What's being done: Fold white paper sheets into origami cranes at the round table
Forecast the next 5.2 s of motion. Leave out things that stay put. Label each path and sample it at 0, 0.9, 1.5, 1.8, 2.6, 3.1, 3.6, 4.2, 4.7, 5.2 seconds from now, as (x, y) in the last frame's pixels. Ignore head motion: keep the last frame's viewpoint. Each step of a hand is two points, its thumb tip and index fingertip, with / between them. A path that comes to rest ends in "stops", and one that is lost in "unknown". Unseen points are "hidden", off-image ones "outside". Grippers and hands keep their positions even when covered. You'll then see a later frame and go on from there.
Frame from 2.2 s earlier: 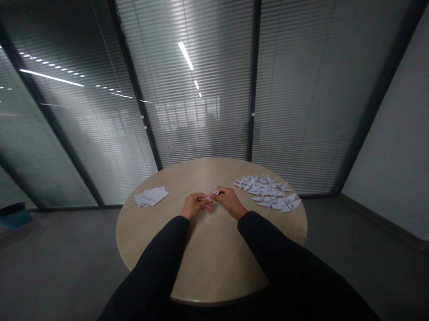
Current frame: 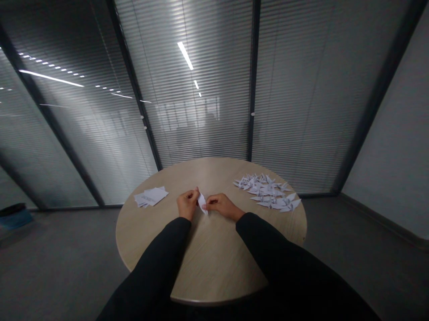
partly folded white paper crane: (202, 202) (209, 191) (209, 192) (209, 192) (209, 194) (208, 194) (206, 192) (205, 189) (210, 191) (210, 190)
left hand: (199, 187)/(199, 201) (211, 195)/(211, 197) (211, 195)/(213, 196) (211, 195)/(214, 197) (209, 196)/(213, 197) (207, 195)/(212, 195) (207, 193)/(211, 194) (209, 195)/(208, 192) (213, 199)/(205, 187) (215, 200)/(207, 186)
right hand: (202, 207)/(206, 210) (210, 193)/(213, 190) (211, 193)/(213, 192) (210, 194)/(212, 190) (212, 193)/(209, 193) (213, 193)/(207, 194) (214, 195)/(205, 195) (214, 191)/(206, 186) (209, 193)/(210, 197) (210, 193)/(210, 196)

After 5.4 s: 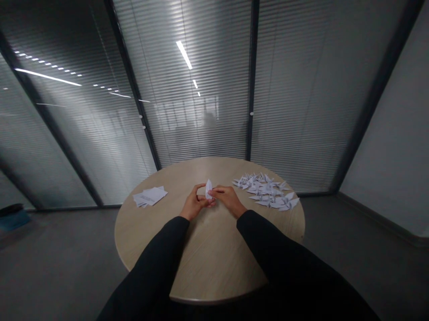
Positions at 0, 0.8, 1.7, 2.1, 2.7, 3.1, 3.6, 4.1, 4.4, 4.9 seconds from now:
partly folded white paper crane: (208, 190) (207, 194) (206, 199) (205, 196) (206, 196) (207, 197) (207, 197) (206, 197) (206, 199) (205, 195)
left hand: (214, 200)/(207, 186) (205, 193)/(210, 194) (204, 196)/(206, 196) (206, 197)/(208, 197) (209, 197)/(210, 197) (208, 195)/(209, 198) (210, 196)/(209, 198) (207, 193)/(206, 194) (208, 193)/(206, 193) (204, 191)/(203, 192)
right hand: (209, 192)/(209, 195) (207, 195)/(207, 195) (207, 201)/(205, 201) (207, 200)/(207, 201) (207, 202)/(212, 194) (208, 203)/(213, 196) (206, 203)/(211, 195) (206, 200)/(207, 204) (206, 202)/(210, 208) (205, 199)/(206, 204)

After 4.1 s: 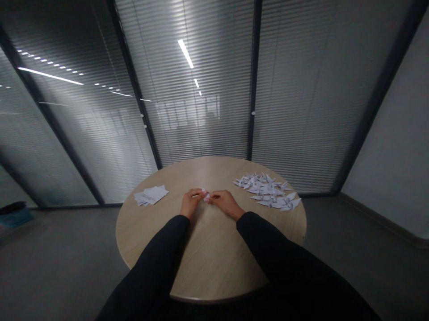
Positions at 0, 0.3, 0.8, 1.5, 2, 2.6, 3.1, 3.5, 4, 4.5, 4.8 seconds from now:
right hand: (206, 199)/(207, 203) (207, 201)/(210, 207) (206, 198)/(206, 203) (212, 190)/(213, 198) (215, 186)/(215, 195) (213, 188)/(213, 198) (213, 189)/(210, 186) (211, 191)/(209, 187) (212, 188)/(211, 190) (211, 190)/(211, 192) (210, 191)/(210, 193)

